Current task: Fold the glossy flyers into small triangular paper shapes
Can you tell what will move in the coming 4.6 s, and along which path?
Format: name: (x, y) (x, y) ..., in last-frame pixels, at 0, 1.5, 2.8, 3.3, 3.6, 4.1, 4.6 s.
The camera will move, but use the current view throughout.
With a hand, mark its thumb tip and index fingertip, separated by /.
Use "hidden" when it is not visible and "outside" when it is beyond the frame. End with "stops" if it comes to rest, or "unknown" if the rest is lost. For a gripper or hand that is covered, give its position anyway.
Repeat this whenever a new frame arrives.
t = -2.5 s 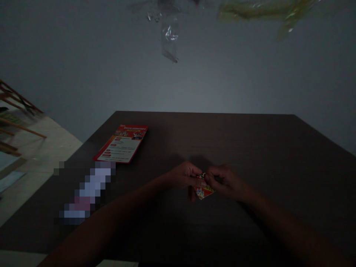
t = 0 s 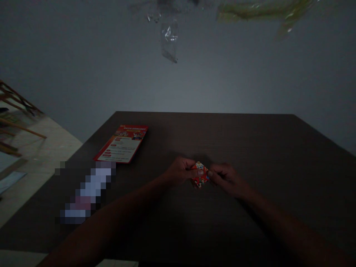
small folded red and white flyer: (200, 175) (201, 175) (202, 179) (202, 174) (200, 168) (204, 168) (202, 170)
left hand: (205, 175)/(203, 177) (207, 173)/(206, 178) (206, 177)/(203, 181) (205, 171)/(200, 175) (201, 165)/(200, 164) (201, 171)/(203, 167) (202, 168)/(202, 167)
right hand: (208, 173)/(215, 183) (207, 166)/(212, 180) (203, 167)/(209, 176) (204, 166)/(208, 174) (204, 166)/(204, 163) (207, 160)/(206, 164) (206, 168)/(202, 167)

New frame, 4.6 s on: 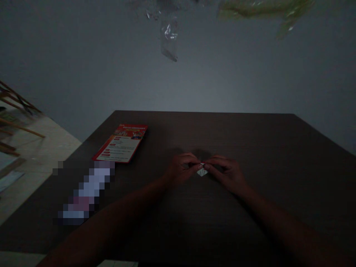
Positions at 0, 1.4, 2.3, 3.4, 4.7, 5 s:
small folded red and white flyer: (202, 170) (201, 165) (200, 156) (197, 160) stops
left hand: (202, 168)/(202, 167) (195, 158)/(194, 158) (185, 151)/(185, 154) (183, 157)/(183, 158) (197, 161)/(189, 158) (197, 162)/(189, 158)
right hand: (207, 168)/(202, 167) (212, 160)/(210, 160) (217, 153)/(217, 155) (212, 157)/(214, 160) (202, 161)/(209, 161) (201, 162)/(209, 160)

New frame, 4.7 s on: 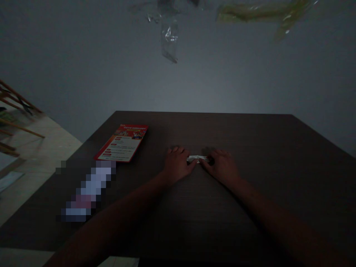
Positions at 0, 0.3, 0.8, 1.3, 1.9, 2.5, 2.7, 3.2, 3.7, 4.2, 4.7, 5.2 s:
small folded red and white flyer: (197, 159) (198, 159) (197, 158) (197, 159) (198, 159) (197, 159) (197, 159) (196, 150) (194, 163) (200, 165) stops
left hand: (197, 160)/(189, 157) (197, 161)/(189, 157) (198, 162)/(189, 158) (191, 162)/(188, 158) (189, 162)/(189, 156) (185, 158)/(189, 156) (184, 157)/(188, 156) (187, 148)/(181, 142) (193, 155)/(195, 148) (199, 164)/(203, 161) (197, 164)/(199, 162) (196, 162)/(196, 156)
right hand: (202, 160)/(208, 160) (201, 161)/(208, 159) (201, 161)/(208, 160) (206, 161)/(209, 159) (210, 161)/(212, 158) (211, 159)/(210, 157) (212, 158)/(210, 157) (215, 157)/(213, 157) (203, 163)/(203, 162) (204, 161)/(206, 165) (202, 162)/(204, 166) (203, 164)/(207, 163)

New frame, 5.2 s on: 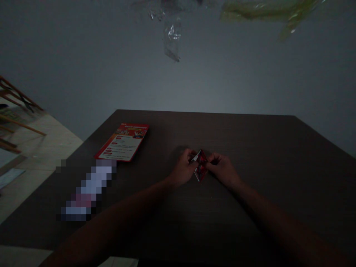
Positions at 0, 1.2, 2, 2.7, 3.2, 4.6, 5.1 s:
small folded red and white flyer: (200, 165) (202, 167) (202, 165) (198, 153) (193, 145) (185, 137) (185, 137)
left hand: (198, 163)/(198, 156) (199, 164)/(199, 158) (197, 162)/(198, 158) (193, 156)/(192, 149) (189, 153)/(190, 146) (154, 147)/(154, 144) (138, 144)/(137, 145)
right hand: (205, 165)/(209, 165) (206, 166)/(209, 162) (204, 165)/(208, 160) (205, 159)/(208, 153) (199, 157)/(198, 148) (193, 157)/(192, 153) (194, 157)/(192, 155)

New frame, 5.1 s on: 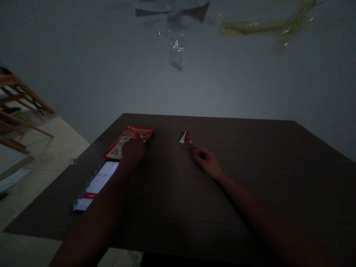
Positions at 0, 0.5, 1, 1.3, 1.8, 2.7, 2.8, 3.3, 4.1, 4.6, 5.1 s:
glossy flyer with blue and red sides: (128, 142) (144, 133) (168, 121) (200, 149) (214, 172) (206, 162) (207, 161) (210, 165) (208, 172) stops
right hand: (194, 157)/(193, 155) (195, 157)/(193, 156) (194, 155)/(193, 152) (213, 155)/(214, 148) (223, 163)/(224, 154) (225, 175)/(219, 167) (224, 175)/(218, 167) (221, 168)/(219, 163) (213, 165)/(216, 156) stops

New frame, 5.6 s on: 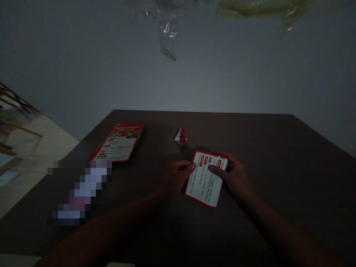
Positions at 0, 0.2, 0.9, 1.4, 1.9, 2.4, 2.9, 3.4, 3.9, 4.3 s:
glossy flyer with blue and red sides: (206, 178) (206, 177) (206, 175) (207, 175) (207, 175) (206, 175) (206, 174) (203, 171) stops
left hand: (196, 166)/(196, 170) (195, 166)/(196, 169) (195, 163)/(196, 167) (195, 163)/(196, 168) (195, 163)/(197, 167) (195, 163)/(196, 167) (195, 163)/(197, 167) (193, 160)/(194, 164) (191, 158)/(191, 161) (191, 158)/(191, 161)
right hand: (211, 167)/(214, 155) (211, 166)/(215, 155) (212, 164)/(216, 154) (212, 164)/(216, 155) (212, 164)/(216, 154) (212, 164)/(216, 154) (212, 165)/(216, 153) (211, 167)/(214, 155) (215, 165)/(213, 159) (217, 164)/(216, 162)

